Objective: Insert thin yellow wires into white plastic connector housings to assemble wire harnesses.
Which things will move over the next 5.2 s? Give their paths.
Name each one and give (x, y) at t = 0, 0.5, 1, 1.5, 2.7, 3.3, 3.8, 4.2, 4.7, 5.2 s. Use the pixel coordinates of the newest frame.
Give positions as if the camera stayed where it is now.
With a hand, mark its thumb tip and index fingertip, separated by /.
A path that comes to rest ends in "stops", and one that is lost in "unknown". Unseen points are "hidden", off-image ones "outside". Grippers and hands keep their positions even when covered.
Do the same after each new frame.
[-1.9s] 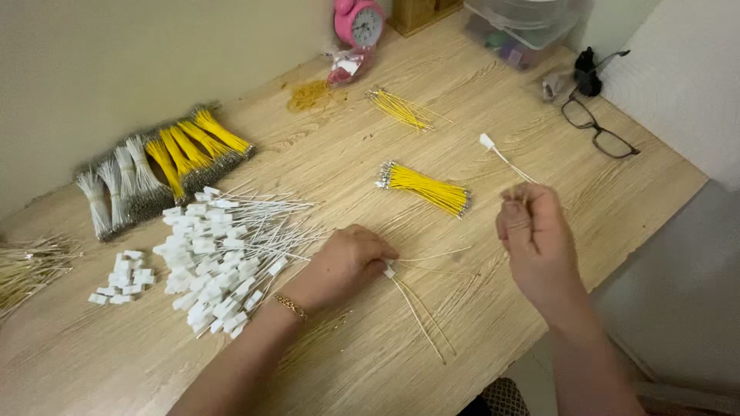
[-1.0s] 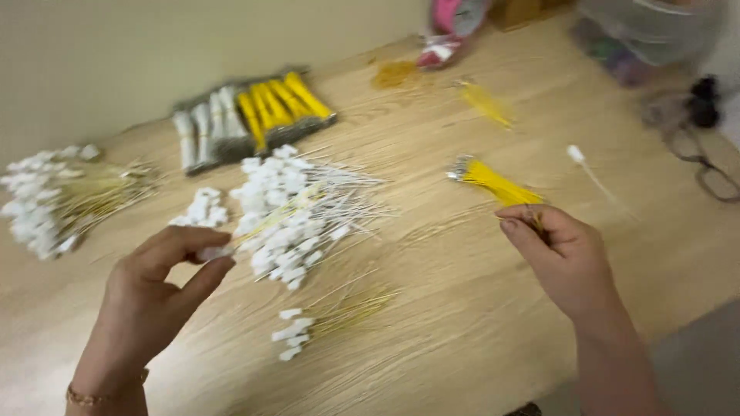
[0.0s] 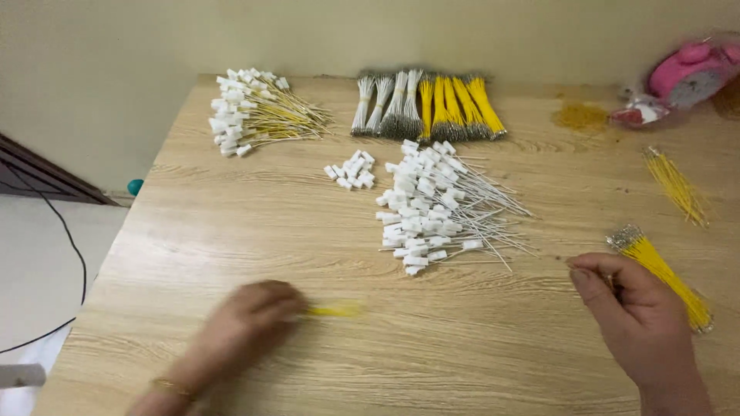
small bunch of yellow-and-white wire harnesses: (314, 310) (206, 263) stops
a few thin yellow wires: (610, 281) (554, 260) (525, 222) (510, 201) (450, 228) (453, 234) (537, 210) (518, 236) (527, 225) (476, 231)
white connector with wires: hidden hidden hidden hidden (410, 230) (418, 235) (396, 317) (400, 345) stops
left hand: (293, 328)/(304, 307) (188, 284)/(195, 251) (435, 213)/(444, 206) (438, 213)/(441, 206) (415, 235)/(420, 217) (424, 239)/(428, 225) (397, 323)/(402, 316) (443, 194)/(448, 186) (455, 194)/(454, 191) (442, 225)/(449, 219)
right hand: (579, 280)/(574, 268) (528, 265)/(521, 254) (500, 233)/(493, 219) (486, 211)/(484, 204) (443, 236)/(433, 224) (446, 243)/(443, 239) (537, 218)/(519, 203) (507, 244)/(503, 240) (517, 234)/(511, 219) (472, 239)/(461, 232)

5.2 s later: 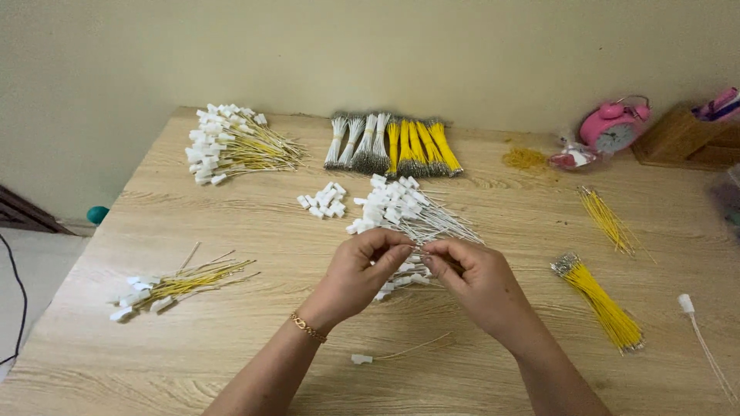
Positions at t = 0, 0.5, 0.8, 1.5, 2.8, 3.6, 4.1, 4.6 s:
a few thin yellow wires: (436, 255) (441, 261) (445, 264) (439, 267) (473, 262) (446, 258) stops
white connector with wires: (409, 248) (407, 256) (405, 261) (410, 267) (376, 364) stops
white connector with wires: hidden hidden hidden hidden hidden (406, 246) (404, 251) (398, 259)
left hand: (406, 250)/(412, 245) (405, 257)/(409, 246) (393, 255)/(404, 251) (401, 263)/(406, 259) (378, 228)/(383, 217) (402, 256)/(402, 244) (398, 248)/(400, 244) (398, 268)/(396, 247)
right hand: (433, 263)/(423, 257) (423, 268)/(419, 259) (429, 272)/(426, 263) (428, 275)/(422, 269) (475, 263)/(462, 260) (437, 265)/(430, 260) (433, 261)/(427, 254) (430, 268)/(430, 261)

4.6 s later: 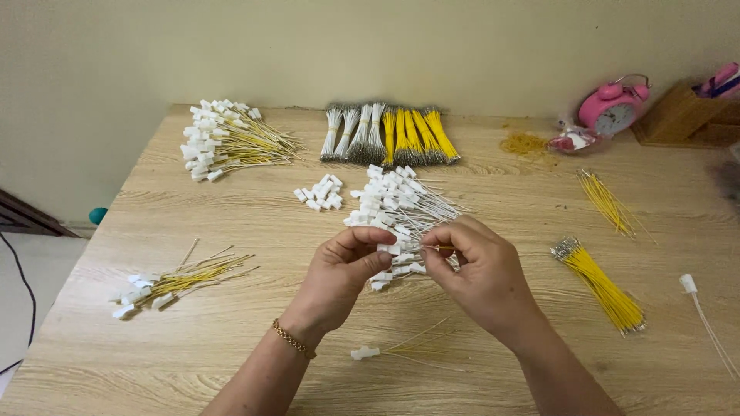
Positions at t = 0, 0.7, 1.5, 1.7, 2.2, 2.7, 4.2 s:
a few thin yellow wires: (439, 247) (437, 256) (429, 266) (429, 267) (427, 276) (421, 290) (425, 291)
white connector with wires: (390, 248) (395, 255) (395, 268) (395, 269) (394, 272) (390, 289) (395, 294)
left hand: (390, 257)/(387, 236) (392, 261)/(396, 246) (392, 274)/(397, 261) (392, 275)/(398, 262) (390, 278)/(397, 265) (392, 295)/(397, 282) (398, 301)/(403, 292)
right hand: (421, 255)/(421, 249) (424, 260)/(414, 255) (419, 275)/(417, 270) (419, 276)/(418, 277) (418, 282)/(416, 278) (411, 301)/(410, 298) (413, 301)/(415, 305)

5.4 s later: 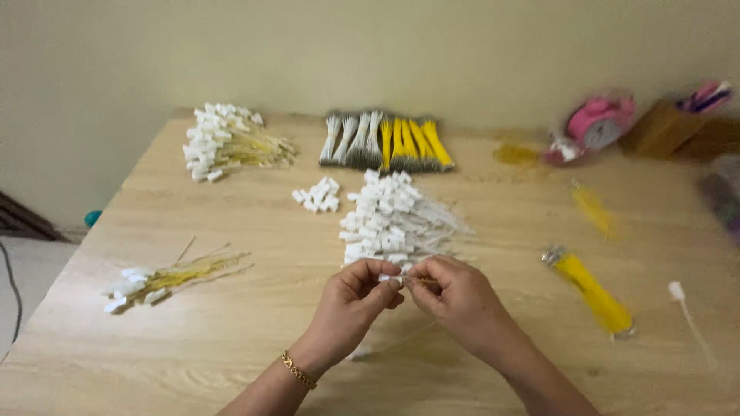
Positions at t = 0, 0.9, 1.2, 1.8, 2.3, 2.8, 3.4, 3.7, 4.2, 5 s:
a few thin yellow wires: (424, 281) (414, 270) (416, 262) (415, 265) (416, 262) (414, 265) (421, 265) (419, 268) (422, 268) (424, 272)
white connector with wires: (391, 280) (391, 267) (388, 264) (386, 266) (388, 267) (389, 268) (395, 269) stops
left hand: (393, 287)/(399, 277) (385, 266)/(389, 267) (374, 258)/(387, 259) (374, 259)/(384, 258) (375, 263)/(384, 261) (377, 265)/(384, 262) (384, 270)/(390, 268) (381, 269)/(385, 265) (385, 274)/(390, 268) (386, 275)/(389, 270)
right hand: (413, 288)/(411, 287) (405, 272)/(402, 258) (410, 272)/(405, 262) (410, 275)/(407, 271) (411, 275)/(407, 271) (406, 277)/(402, 273) (410, 275)/(407, 273) (408, 282)/(405, 272) (409, 277)/(405, 274) (410, 283)/(406, 279)

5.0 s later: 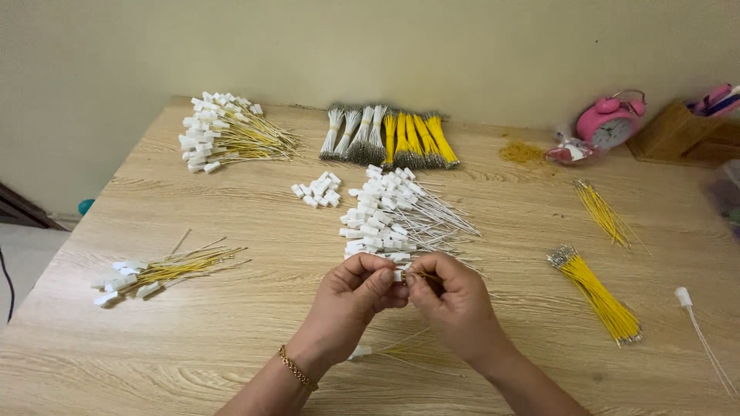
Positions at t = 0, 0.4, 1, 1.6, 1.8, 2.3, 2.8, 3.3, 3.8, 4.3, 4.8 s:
a few thin yellow wires: (425, 275) (426, 273) (432, 278) (430, 277) (430, 278) (430, 278) (428, 279) (427, 278) (429, 278) (423, 282) (477, 234)
white connector with wires: (398, 275) (401, 275) (399, 279) (401, 278) (400, 278) (403, 282) (401, 278) (400, 279) (401, 281) (399, 285) (356, 326)
left hand: (387, 277)/(390, 272) (391, 282)/(393, 277) (390, 283)/(393, 280) (393, 283)/(395, 277) (392, 282)/(393, 278) (398, 288)/(397, 282) (394, 284)/(395, 279) (394, 285)/(396, 279) (395, 285)/(395, 283) (394, 288)/(395, 286) (363, 307)/(365, 310)
right hand: (412, 286)/(408, 281) (413, 282)/(408, 280) (415, 284)/(413, 284) (416, 286)/(413, 283) (416, 286)/(414, 286) (413, 285)/(410, 283) (417, 287)/(411, 286) (415, 288)/(410, 288) (414, 286)/(410, 284) (412, 290)/(411, 292) (470, 242)/(459, 220)

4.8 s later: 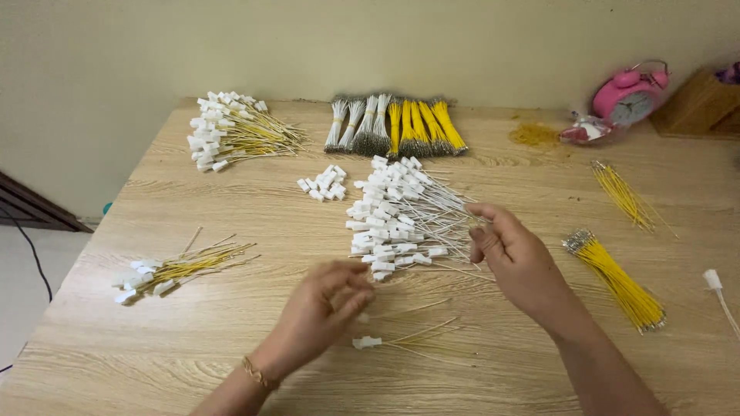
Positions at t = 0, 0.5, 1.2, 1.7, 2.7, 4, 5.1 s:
a few thin yellow wires: (482, 222) (453, 232) (443, 242) (421, 261) (410, 267) (412, 269) hidden
white connector with wires: (363, 317) (352, 331) (352, 331) (352, 331) (352, 331) (352, 331) hidden
white connector with wires: hidden hidden (372, 217) (386, 259) (382, 263) (390, 269) hidden
left hand: (369, 298)/(370, 300) (372, 230)/(375, 222) (371, 228)/(379, 212) (380, 274)/(385, 253) (376, 270)/(380, 254) (386, 276)/(391, 264) (362, 187)/(371, 177)
right hand: (475, 229)/(465, 208) (444, 235)/(434, 232) (433, 249)/(425, 242) (421, 263)/(420, 259) (400, 274)/(396, 266) (412, 277)/(410, 269) (608, 269)/(626, 261)

